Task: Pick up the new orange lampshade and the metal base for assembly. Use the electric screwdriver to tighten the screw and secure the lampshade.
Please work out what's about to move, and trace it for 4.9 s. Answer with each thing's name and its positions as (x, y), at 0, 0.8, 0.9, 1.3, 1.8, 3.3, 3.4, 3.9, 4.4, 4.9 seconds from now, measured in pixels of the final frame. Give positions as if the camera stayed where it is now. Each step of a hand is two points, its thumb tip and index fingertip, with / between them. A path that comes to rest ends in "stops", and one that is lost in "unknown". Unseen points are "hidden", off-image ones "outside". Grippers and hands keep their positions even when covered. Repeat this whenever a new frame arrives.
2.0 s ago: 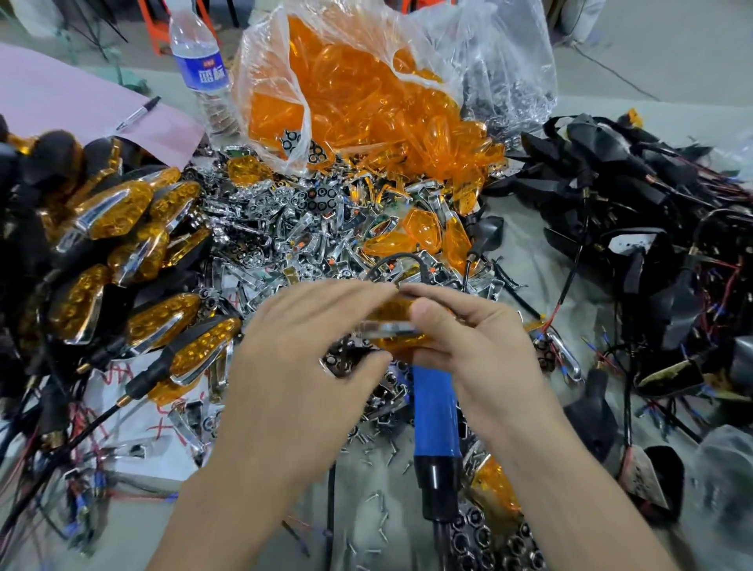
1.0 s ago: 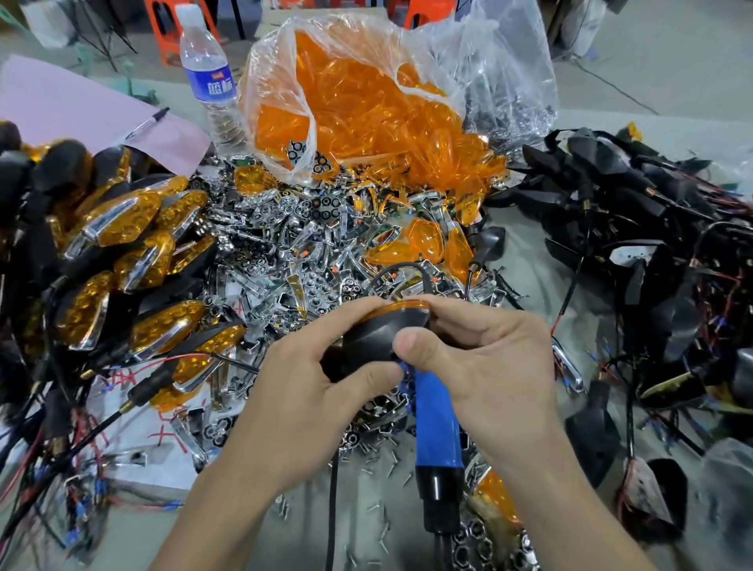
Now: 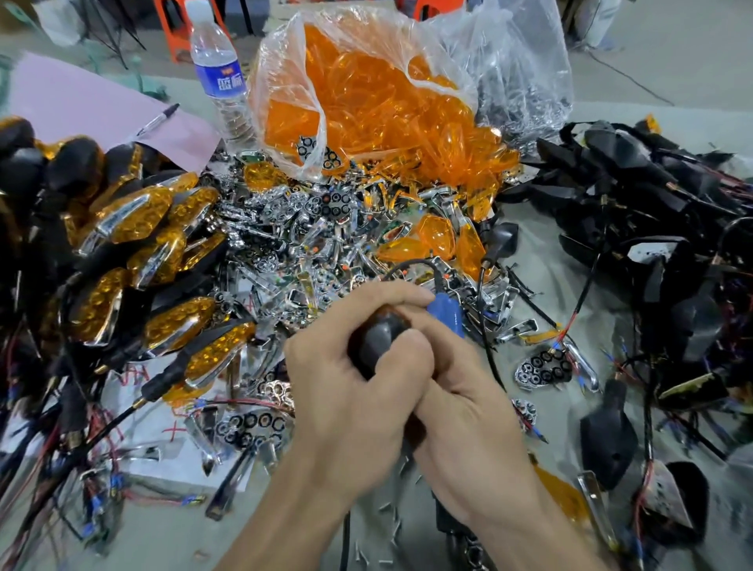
black turn signal with orange lens: (379, 338) (352, 305) (293, 295) (219, 316) (262, 347) (327, 355) (329, 351) (288, 359) (296, 345) (299, 345)
blue electric screwdriver: (447, 318) (447, 318) (447, 318) (447, 318) (447, 318) (444, 405) (446, 399) (483, 387) (373, 317) (510, 224)
left hand: (403, 345)/(432, 303) (381, 339)/(376, 285) (314, 309)/(320, 290) (228, 317)/(254, 328) (282, 357)/(290, 367) (352, 377)/(349, 399) (352, 373)/(349, 398) (315, 377)/(320, 401) (323, 368)/(325, 386) (323, 359)/(321, 389)
right hand: (377, 347)/(359, 320) (375, 275)/(354, 248) (376, 273)/(365, 251) (374, 457)/(369, 441) (400, 445)/(398, 461) (414, 398)/(475, 401) (403, 414)/(465, 405) (455, 388)/(469, 394) (399, 373)/(383, 278) (433, 291)/(479, 231)

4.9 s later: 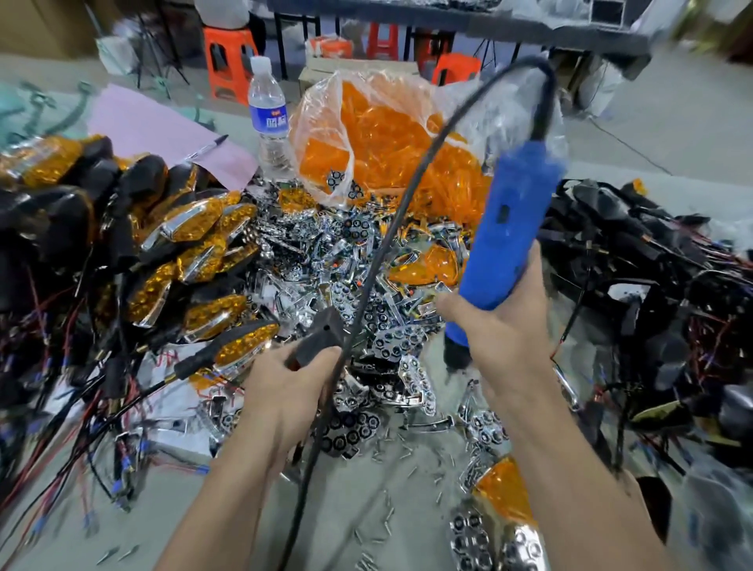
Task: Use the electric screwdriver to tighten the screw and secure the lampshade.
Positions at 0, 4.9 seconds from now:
black turn signal with orange lens: (318, 339) (234, 323)
blue electric screwdriver: (500, 247) (550, 321)
left hand: (337, 353)/(333, 379) (254, 328)/(252, 333)
right hand: (436, 297)/(476, 252) (434, 357)/(435, 265)

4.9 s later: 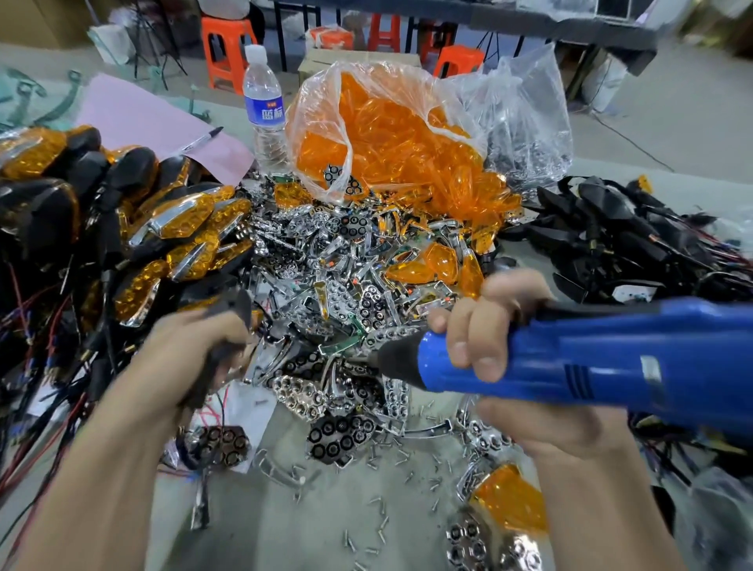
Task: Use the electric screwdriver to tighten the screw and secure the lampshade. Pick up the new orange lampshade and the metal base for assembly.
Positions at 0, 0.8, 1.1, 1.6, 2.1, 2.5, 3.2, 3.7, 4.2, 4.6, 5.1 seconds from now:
black turn signal with orange lens: (226, 324) (196, 274) (204, 280) stops
blue electric screwdriver: (576, 357) (447, 333) (445, 331) (449, 319) stops
orange lampshade lens: (409, 271) (409, 271) (409, 271) (409, 271) (409, 271) (397, 268) (434, 268) (386, 344) (392, 343) (354, 364) (372, 337)
chrome trim strip: hidden hidden hidden hidden hidden hidden (331, 301) (378, 312) (394, 311) (406, 310) (391, 321)
left hand: (246, 330)/(244, 333) (210, 292)/(193, 248) (274, 320)/(246, 275) (333, 340)/(325, 302) (339, 355)/(356, 335) (357, 328)/(360, 312) (331, 307)/(332, 296) (373, 307)/(382, 301) (395, 338)/(405, 310) (382, 330)/(376, 333) (362, 334)/(373, 318)
right hand: (433, 366)/(436, 268) (420, 338)/(471, 307) (428, 339)/(469, 305) (399, 379)/(379, 348) (423, 348)/(413, 350) (420, 273)/(407, 267) (436, 282)/(433, 270) (376, 340)/(370, 341) (392, 327)/(386, 318) (420, 317)/(417, 280) (402, 331)/(392, 302)

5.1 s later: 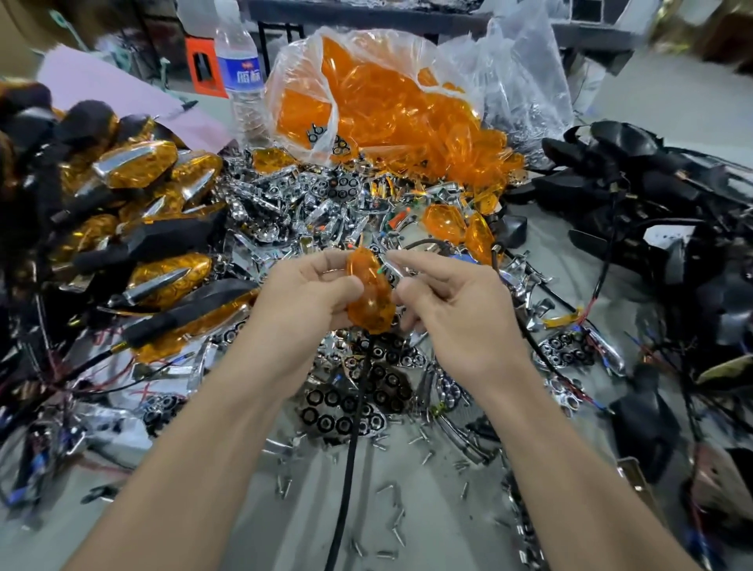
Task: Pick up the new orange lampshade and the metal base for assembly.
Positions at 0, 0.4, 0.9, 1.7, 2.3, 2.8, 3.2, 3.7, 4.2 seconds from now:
orange lampshade lens: (369, 292) (366, 289) (366, 288) (365, 274) (380, 263) (376, 268) (427, 309) (424, 338) (420, 368)
left hand: (358, 289)/(370, 269) (364, 284)/(371, 265) (366, 288)/(369, 270) (366, 263)/(364, 254) (377, 255)/(371, 249) (369, 257)/(362, 249) (417, 301)/(417, 301) (567, 345)/(583, 295) (636, 412)/(648, 400)
right hand: (405, 281)/(391, 246) (394, 290)/(382, 255) (394, 292)/(384, 260) (402, 288)/(379, 265) (395, 283)/(406, 276) (387, 298)/(395, 270) (432, 323)/(439, 315) (667, 356)/(613, 345) (700, 410)/(633, 397)

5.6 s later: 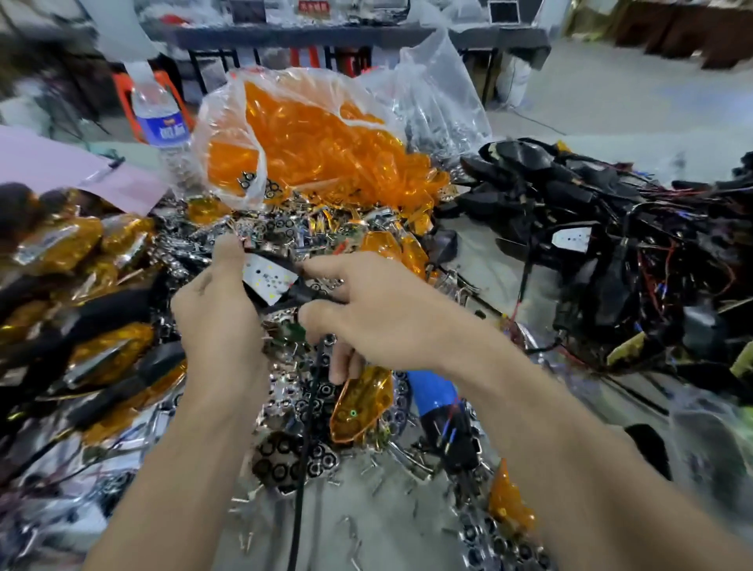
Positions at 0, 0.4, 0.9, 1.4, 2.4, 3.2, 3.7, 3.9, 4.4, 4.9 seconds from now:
black lamp housing with LED board and cable: (271, 280) (265, 302) (307, 314) (226, 305) (290, 335) (301, 338) (306, 355) (305, 355) (320, 358) (321, 352)
chrome multi-hole reflector: hidden hidden hidden hidden (314, 307) (321, 296) (321, 343) (314, 343) (322, 337) (320, 333)
left hand: (226, 231)/(254, 273) (275, 302)/(276, 259) (310, 307)/(330, 281) (229, 298)/(245, 278) (291, 292)/(315, 288) (306, 304)/(323, 298) (310, 317)/(329, 304) (312, 313)/(337, 310) (330, 356)/(345, 294) (343, 356)/(333, 296)
right hand: (306, 309)/(299, 263) (266, 346)/(257, 299) (310, 288)/(328, 310) (324, 284)/(310, 279) (325, 306)/(327, 276) (341, 279)/(336, 275) (321, 305)/(314, 311) (308, 307)/(307, 301) (317, 309)/(306, 293) (320, 314)/(318, 281)

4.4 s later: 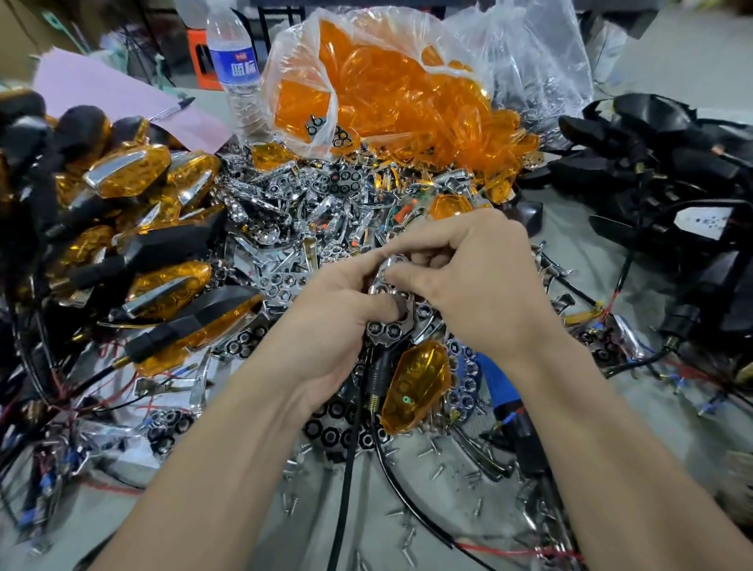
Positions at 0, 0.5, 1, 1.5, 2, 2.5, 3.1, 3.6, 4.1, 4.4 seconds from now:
orange lampshade lens: (416, 385) (416, 385) (416, 385) (416, 385) (416, 385) (425, 390) (389, 266) (387, 256) (400, 264) (399, 267)
chrome trim strip: hidden hidden hidden hidden hidden hidden (405, 278) (412, 270) (423, 277) (422, 280)
black lamp housing with LED board and cable: (384, 324) (388, 317) (386, 316) (371, 295) (380, 287) (362, 296) (376, 291) (377, 282) (386, 279) (384, 276)
chrome multi-hole reflector: (389, 300) (388, 296) (387, 295) (368, 274) (378, 266) (360, 275) (369, 261) (372, 258) hidden hidden
left hand: (395, 323)/(420, 256) (413, 324)/(407, 256) (403, 327)/(420, 256) (382, 278)/(386, 233) (380, 283)/(387, 243) (358, 287)/(340, 248) (381, 293)/(372, 249) (378, 290)/(378, 243) (379, 289)/(387, 247) (379, 287)/(381, 247)
right hand: (388, 267)/(379, 247) (390, 274)/(392, 236) (389, 269)/(379, 241) (377, 297)/(367, 259) (377, 291)/(379, 275) (461, 378)/(407, 381) (409, 263)/(413, 251) (388, 297)/(381, 240) (398, 298)/(406, 233) (400, 301)/(402, 238)

